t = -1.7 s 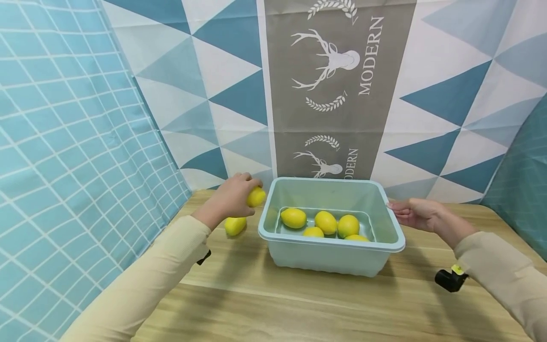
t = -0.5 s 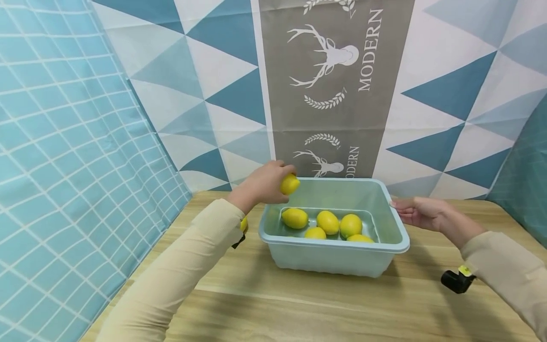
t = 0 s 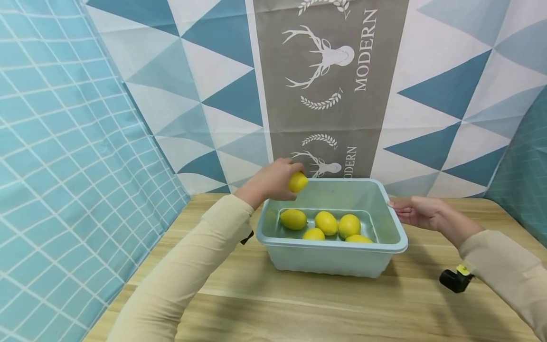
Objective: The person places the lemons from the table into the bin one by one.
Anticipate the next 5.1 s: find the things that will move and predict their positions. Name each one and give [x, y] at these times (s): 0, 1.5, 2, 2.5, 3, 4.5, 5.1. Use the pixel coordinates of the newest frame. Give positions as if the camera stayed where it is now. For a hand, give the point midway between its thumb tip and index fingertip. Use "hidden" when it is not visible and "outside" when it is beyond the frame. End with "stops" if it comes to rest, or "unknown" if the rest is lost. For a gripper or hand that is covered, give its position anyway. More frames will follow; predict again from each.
yellow lemon: [297, 182] [297, 230] stops
left hand: [295, 186] [301, 180] [259, 183] [240, 196] [237, 216] [234, 227] [237, 226]

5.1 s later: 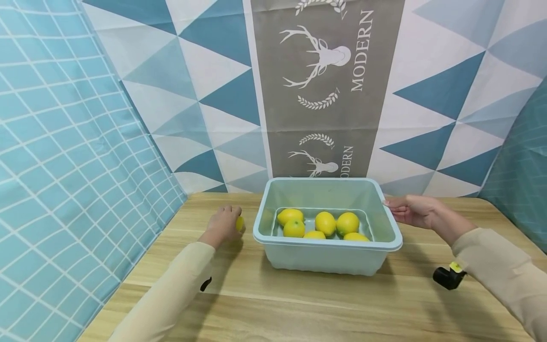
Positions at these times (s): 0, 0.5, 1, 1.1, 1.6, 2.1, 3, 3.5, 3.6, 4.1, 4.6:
yellow lemon: [236, 224] [235, 222] [235, 221] [235, 221] [236, 218] [239, 215] [243, 206] [255, 201] [257, 199] [271, 191] [291, 186]
left hand: [234, 225] [235, 221] [233, 223] [233, 222] [233, 219] [236, 219] [240, 210] [254, 205] [256, 203] [269, 194] [288, 192]

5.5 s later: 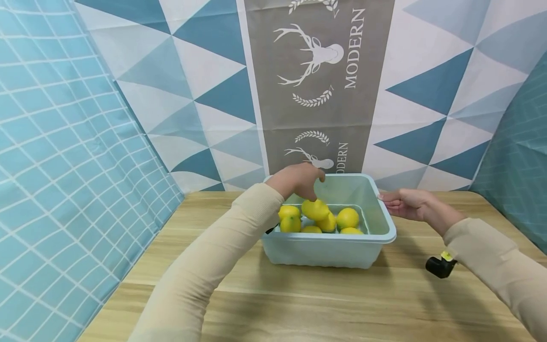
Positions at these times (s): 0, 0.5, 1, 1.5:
left hand: [316, 191] [300, 181] [269, 175] [244, 187]

